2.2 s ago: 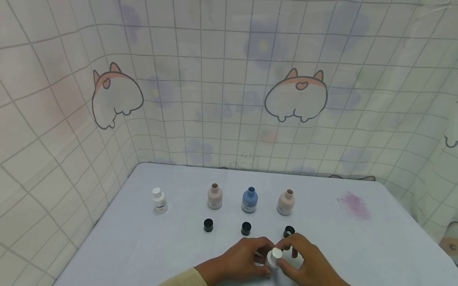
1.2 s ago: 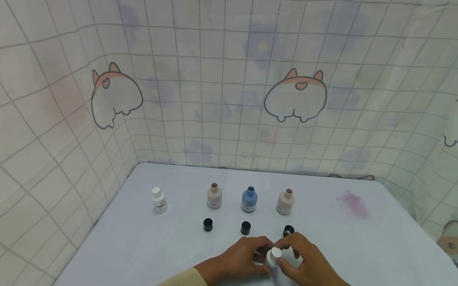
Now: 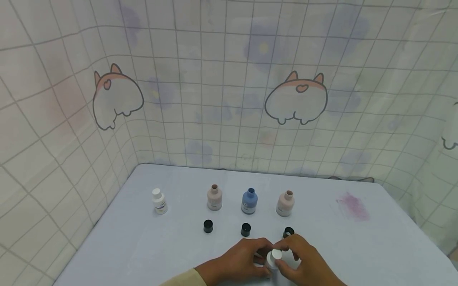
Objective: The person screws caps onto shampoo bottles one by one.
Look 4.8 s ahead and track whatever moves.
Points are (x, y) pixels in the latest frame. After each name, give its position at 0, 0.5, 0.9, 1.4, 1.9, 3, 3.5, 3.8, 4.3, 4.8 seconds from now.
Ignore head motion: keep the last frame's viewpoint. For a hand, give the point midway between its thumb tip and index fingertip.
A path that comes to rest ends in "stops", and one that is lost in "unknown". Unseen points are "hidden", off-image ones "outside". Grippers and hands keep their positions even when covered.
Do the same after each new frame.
white bottle with white cap: (273, 260) (273, 260) (273, 260) (274, 260) (274, 260) (274, 259) (271, 254) (265, 252) (257, 247) (249, 242)
left hand: (271, 258) (271, 257) (271, 257) (271, 258) (271, 258) (271, 257) (270, 252) (265, 250) (257, 245) (250, 240)

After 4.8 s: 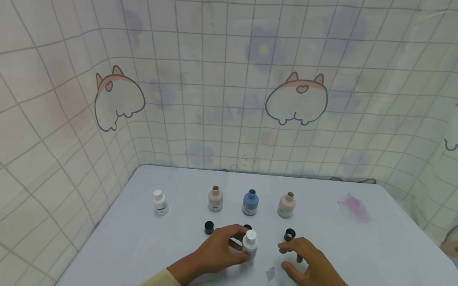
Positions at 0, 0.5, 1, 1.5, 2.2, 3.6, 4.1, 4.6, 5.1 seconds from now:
white bottle with white cap: (250, 244) (239, 237) (231, 233) (221, 230) (211, 225) (189, 220) (184, 219) (178, 219) (172, 218)
left hand: (251, 242) (240, 235) (232, 232) (222, 228) (213, 224) (193, 218) (188, 218) (182, 217) (175, 216)

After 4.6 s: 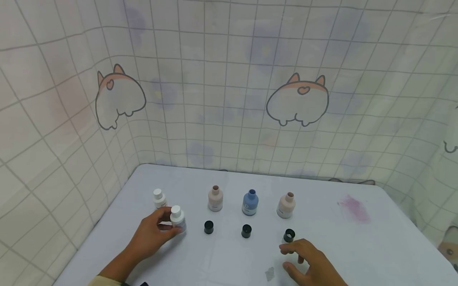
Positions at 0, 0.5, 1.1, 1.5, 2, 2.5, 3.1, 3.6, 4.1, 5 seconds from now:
white bottle with white cap: (177, 218) (172, 217) (164, 216) (162, 217) (160, 215) stops
left hand: (182, 217) (175, 216) (168, 215) (164, 214) (163, 213) (161, 213) (160, 211) (158, 206) (157, 201) (169, 195)

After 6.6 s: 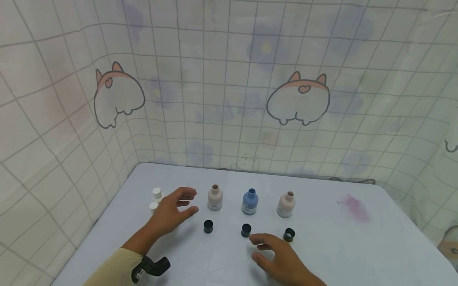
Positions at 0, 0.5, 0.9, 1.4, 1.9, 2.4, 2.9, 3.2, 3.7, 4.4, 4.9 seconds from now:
black bottle cap: (208, 226) (208, 226) (208, 226) (208, 226) (208, 226) (208, 226) (208, 226) (209, 225) (208, 225) (213, 224) (218, 227)
left hand: (198, 198) (202, 198) (205, 196) (207, 194) (210, 193) (212, 192) (214, 192) (216, 192) (217, 192) (216, 193) (215, 196)
right hand: (249, 242) (237, 239) (228, 237) (221, 233) (215, 229) (211, 223) (209, 220) (208, 220) (209, 221) (212, 220) (216, 223)

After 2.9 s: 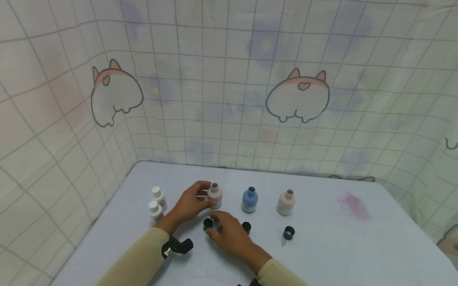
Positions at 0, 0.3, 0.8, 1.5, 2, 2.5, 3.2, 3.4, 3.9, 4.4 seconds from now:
pink shampoo bottle: (215, 197) (214, 197) (215, 197) (214, 198) (213, 200) (213, 204) (217, 214) (217, 217) (218, 226) (222, 235)
black bottle cap: (208, 224) (208, 224) (208, 223) (213, 223) (217, 226) (225, 229) (237, 233) (240, 235) (246, 236) (250, 239)
left hand: (213, 191) (215, 190) (216, 191) (215, 192) (214, 195) (215, 199) (219, 208) (220, 211) (220, 219) (224, 228)
right hand: (208, 218) (208, 218) (208, 220) (212, 219) (216, 222) (223, 225) (233, 230) (236, 231) (242, 232) (247, 234)

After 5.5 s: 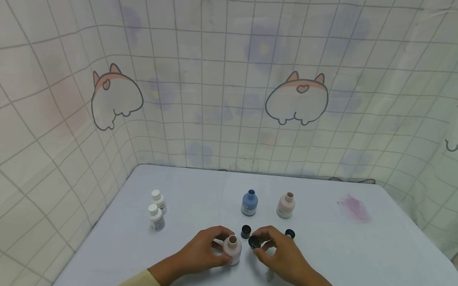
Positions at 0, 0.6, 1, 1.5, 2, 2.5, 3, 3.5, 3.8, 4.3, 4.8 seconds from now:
black bottle cap: (254, 242) (252, 241) (247, 242) (244, 241) (245, 239) (241, 238) (239, 237) (235, 237) stops
right hand: (252, 239) (249, 239) (245, 238) (242, 238) (241, 236) (237, 234) (234, 234) (230, 234) stops

